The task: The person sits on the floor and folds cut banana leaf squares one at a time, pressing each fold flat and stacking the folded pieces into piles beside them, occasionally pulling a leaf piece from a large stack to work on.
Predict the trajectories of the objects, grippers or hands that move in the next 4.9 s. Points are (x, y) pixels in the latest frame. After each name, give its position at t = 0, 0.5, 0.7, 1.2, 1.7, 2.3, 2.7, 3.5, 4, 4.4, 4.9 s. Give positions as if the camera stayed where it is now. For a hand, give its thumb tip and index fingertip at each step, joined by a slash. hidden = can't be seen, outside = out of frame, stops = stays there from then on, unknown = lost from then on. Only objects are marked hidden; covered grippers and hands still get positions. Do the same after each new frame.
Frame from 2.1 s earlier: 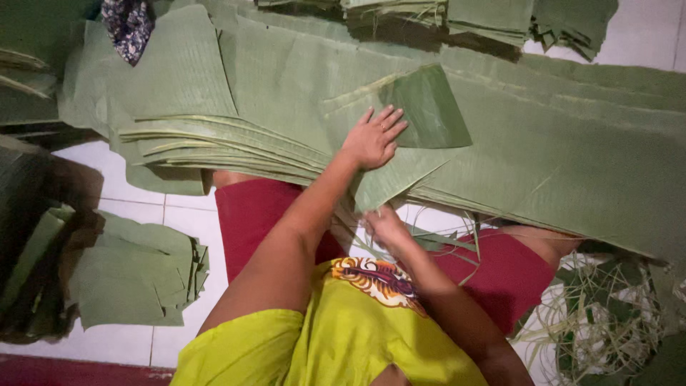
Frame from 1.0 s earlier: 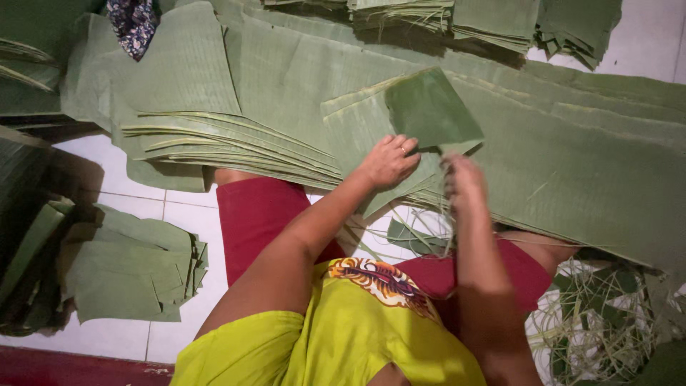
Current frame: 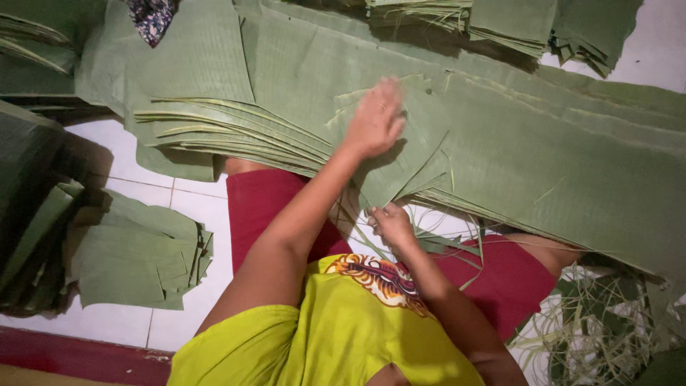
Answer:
stack of cut banana leaf squares: (394, 145) (394, 145) (394, 145) (394, 145) (394, 145) (389, 142) (391, 145) (435, 159) (404, 134) (315, 3) outside
small dark leaf scrap: (433, 242) (433, 242) (433, 242) (433, 242) (433, 242) (433, 242) (433, 242) (433, 242) (433, 242) (433, 242) (423, 223)
left hand: (402, 120)/(400, 85) (398, 144)/(403, 119) (400, 152)/(414, 133) (407, 156)/(413, 144) (406, 155)/(414, 134) (362, 172)/(346, 161) (365, 169)/(358, 158) (368, 163)/(369, 140) (353, 161)/(351, 149) (274, 36)/(262, 15) outside
right hand: (374, 210)/(370, 213) (452, 244)/(451, 248) (488, 187)/(485, 189) (447, 150)/(451, 156) (606, 268)/(620, 267) (424, 139)/(441, 134) (423, 153)/(430, 158) (430, 166)/(434, 151) (413, 177)/(422, 174) (443, 253)/(455, 230) (452, 268)/(460, 255)

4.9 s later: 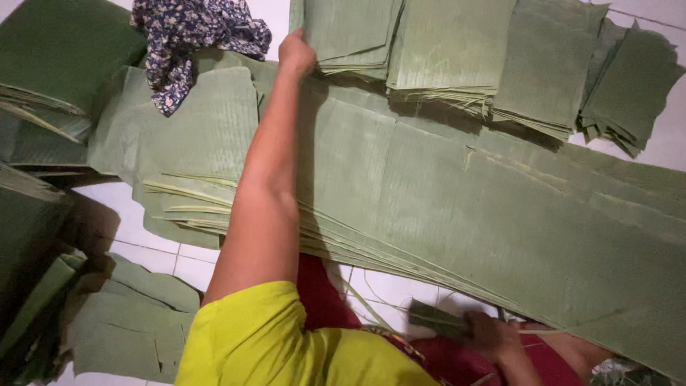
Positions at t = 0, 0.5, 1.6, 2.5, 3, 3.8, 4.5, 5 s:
stack of cut banana leaf squares: (348, 24) (341, 59) stops
small dark leaf scrap: (437, 318) (554, 352) hidden hidden hidden hidden hidden hidden
long banana leaf sheet: (493, 220) (493, 220) (449, 220) (539, 238) (539, 233) (523, 273) (524, 216) (522, 213)
angular banana leaf offcut: hidden hidden hidden (415, 211) (415, 211) (415, 211) (349, 210) (128, 303)
left hand: (307, 36)/(305, 9) (378, 229)/(379, 217) (384, 241)/(401, 220) (408, 228)/(411, 215) (398, 223)/(410, 208) (402, 208)/(405, 186) (338, 182)/(334, 179) (119, 297)/(79, 303)
right hand: (464, 338)/(473, 322) (572, 362)/(576, 343) (621, 331)/(606, 315) (451, 248)/(442, 257) (465, 260)/(462, 255) (487, 280)/(475, 285) (476, 240)/(468, 243) (469, 240)/(466, 243)

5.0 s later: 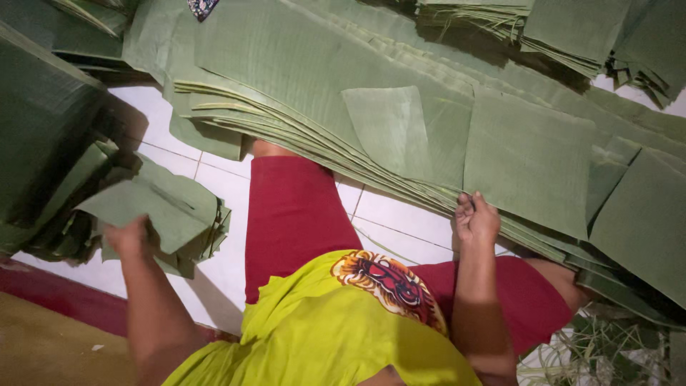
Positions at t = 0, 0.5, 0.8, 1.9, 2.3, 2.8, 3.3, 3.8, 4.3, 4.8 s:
long banana leaf sheet: (536, 166) (537, 165) (533, 173) (601, 224) (539, 195) (553, 175) (474, 139) (428, 118) hidden hidden
long banana leaf sheet: hidden hidden hidden hidden (669, 232) (669, 232) (669, 232) (624, 208) (639, 241) (587, 201)
angular banana leaf offcut: (150, 209) (153, 224) stops
narrow banana leaf strip: hidden hidden hidden hidden (445, 168) (214, 115) (162, 218) (155, 266) stops
left hand: (141, 208)/(105, 208) (374, 146)/(375, 122) (442, 172)/(454, 150) (443, 176)/(452, 146) (433, 162)/(441, 169) (223, 124)/(196, 120) (165, 196)/(120, 198) (430, 170)/(446, 140) (440, 164)/(445, 135) (399, 129)/(399, 111)
right hand: (478, 194)/(475, 197) (457, 196)/(452, 203) (436, 201)/(433, 207) (559, 258)/(545, 265) (478, 219)/(452, 223) (507, 212)/(497, 217) (464, 195)/(463, 191) (460, 199)/(449, 203) (547, 254)/(538, 251) (423, 192)/(419, 193)

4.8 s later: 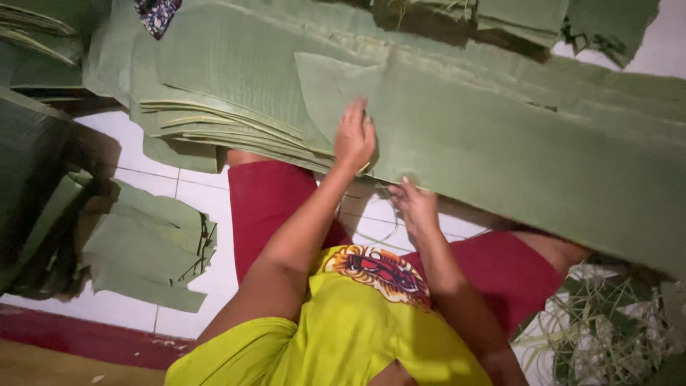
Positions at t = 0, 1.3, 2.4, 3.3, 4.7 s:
long banana leaf sheet: (525, 161) (569, 166) (507, 115) (469, 129) (537, 214)
left hand: (374, 121)/(372, 103) (423, 162)/(427, 136) (424, 162)/(432, 139) (407, 125)/(401, 98) (417, 147)/(423, 129)
right hand: (406, 180)/(404, 181) (540, 257)/(536, 247) (470, 183)/(466, 187) (400, 199)/(398, 204) (522, 254)/(524, 243)

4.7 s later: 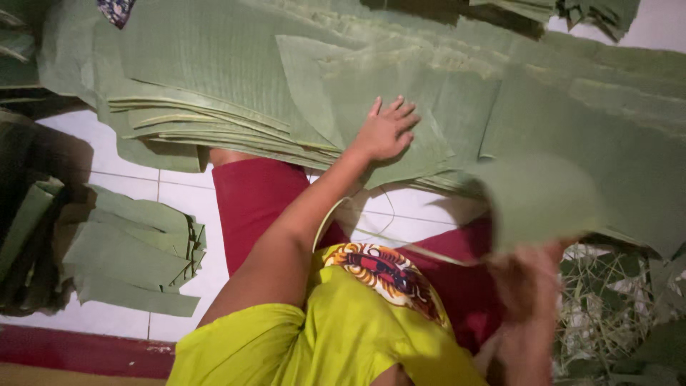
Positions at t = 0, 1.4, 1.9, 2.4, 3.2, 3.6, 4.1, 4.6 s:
long banana leaf sheet: (536, 204) (386, 108) hidden hidden hidden hidden hidden hidden
stack of wide banana leaf pieces: (386, 113) (386, 113) (386, 113) (386, 113) (389, 121) (398, 136) (439, 109) (430, 99)
left hand: (408, 133)/(414, 113) (414, 151)/(426, 134) (417, 150)/(421, 128) (416, 148)/(425, 121) (345, 112)/(332, 93) (360, 114)/(343, 94) (379, 137)/(378, 115) (376, 133)/(367, 117)
right hand: (518, 240)/(519, 229) (443, 149)/(448, 148) (442, 157)/(444, 154) (496, 250)/(497, 245) (432, 138)/(448, 131) (421, 161)/(425, 152) (432, 161)/(443, 159) (429, 158)/(444, 156)

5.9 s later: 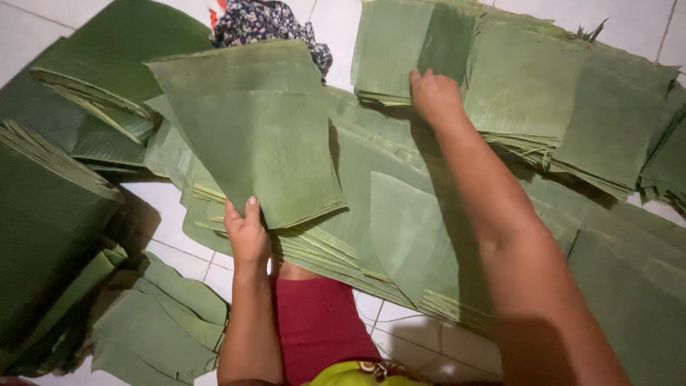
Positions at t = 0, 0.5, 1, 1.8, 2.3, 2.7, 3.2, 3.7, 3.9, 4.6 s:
stack of wide banana leaf pieces: (257, 129) (226, 117) (261, 61) (286, 36) (462, 35) (408, 43) (418, 53) (413, 54) (415, 54) (402, 58)
narrow dark green leaf piece: (446, 45) outside (417, 48) (449, 44) hidden hidden hidden hidden hidden hidden
left hand: (253, 197)/(245, 180) (236, 193)/(221, 175) (246, 118)/(231, 95) (273, 73)/(257, 52) (415, 44)/(415, 27) (378, 60)/(376, 44) (378, 65)/(375, 48) (369, 73)/(364, 61) (369, 68)/(364, 52) (381, 117)/(375, 81)
right hand: (417, 81)/(417, 72) outside (425, 87)/(414, 84) (410, 90)/(404, 88) (413, 90)/(410, 90) (417, 95)/(406, 84) (418, 104)/(402, 106) (412, 282)/(446, 262) (410, 281)/(436, 266) (397, 265)/(425, 249)

